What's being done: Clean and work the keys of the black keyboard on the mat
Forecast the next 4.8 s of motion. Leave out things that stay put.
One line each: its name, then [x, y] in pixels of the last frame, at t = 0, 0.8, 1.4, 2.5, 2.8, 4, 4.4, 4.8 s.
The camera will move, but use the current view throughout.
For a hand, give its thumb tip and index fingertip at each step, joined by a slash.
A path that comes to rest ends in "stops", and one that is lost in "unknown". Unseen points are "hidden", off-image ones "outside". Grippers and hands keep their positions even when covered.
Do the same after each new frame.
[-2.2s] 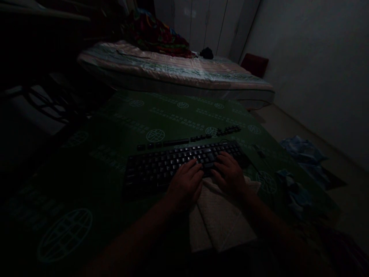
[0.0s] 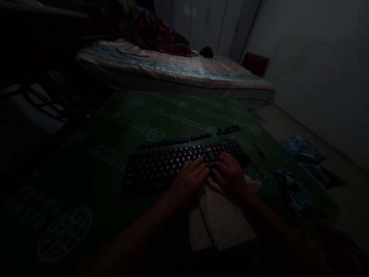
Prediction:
left hand: [203, 181]/[211, 171] [204, 180]/[211, 172] [203, 182]/[211, 172] [201, 181]/[209, 168] [200, 179]/[205, 166] stops

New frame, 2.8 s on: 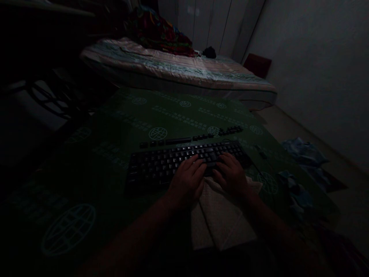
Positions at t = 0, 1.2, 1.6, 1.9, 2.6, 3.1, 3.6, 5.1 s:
left hand: [202, 179]/[208, 166] [202, 178]/[207, 167] [202, 179]/[206, 167] [201, 178]/[206, 168] [201, 179]/[204, 172] [199, 179]/[202, 176] [202, 180]/[204, 171] [199, 179]/[203, 171]
right hand: [215, 171]/[214, 166] [209, 175]/[208, 165] [210, 174]/[210, 164] [212, 173]/[213, 163] [211, 175]/[213, 165] [216, 168]/[218, 156] [229, 161]/[224, 155] unknown

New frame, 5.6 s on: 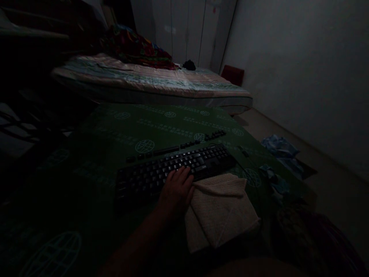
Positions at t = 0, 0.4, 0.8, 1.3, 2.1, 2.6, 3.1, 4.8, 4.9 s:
small black keycap: hidden hidden hidden hidden hidden hidden [214, 151] [210, 133] [211, 132]

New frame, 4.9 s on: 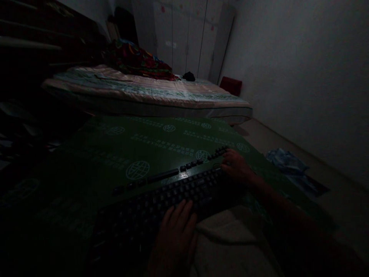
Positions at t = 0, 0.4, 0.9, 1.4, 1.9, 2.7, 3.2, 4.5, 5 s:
right hand: [221, 166]/[221, 168] [226, 197]/[224, 197] [222, 193]/[221, 195] [222, 191]/[221, 194] [222, 191]/[221, 196] [221, 194]/[219, 194] [222, 200]/[219, 193] [225, 195]/[225, 188] [225, 193]/[227, 189]

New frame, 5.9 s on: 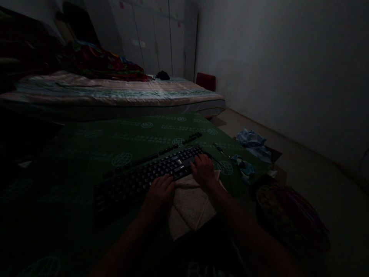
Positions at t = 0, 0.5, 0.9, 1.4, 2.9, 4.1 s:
small black keycap: hidden hidden hidden hidden [203, 145] [189, 138]
left hand: [171, 190]/[176, 185] [171, 189]/[176, 186] [171, 189]/[176, 189] [172, 189]/[175, 187] [200, 187]/[203, 179] [199, 181]/[197, 175]

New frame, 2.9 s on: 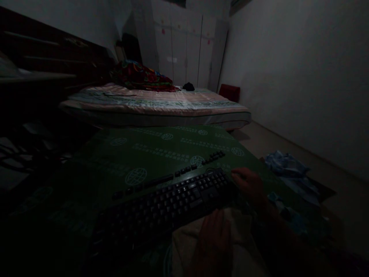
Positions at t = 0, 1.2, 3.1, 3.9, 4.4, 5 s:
small black keycap: [232, 173] [211, 155] [207, 155] hidden hidden hidden
left hand: [224, 235]/[229, 222] [224, 224]/[221, 213] [224, 226]/[222, 215] [228, 233]/[229, 223] [230, 236]/[228, 223] [231, 238]/[229, 223]
right hand: [233, 174]/[230, 173] [212, 156]/[214, 155] [210, 156]/[208, 156] [225, 189]/[221, 189] [223, 192]/[220, 192] [221, 191]/[221, 193]

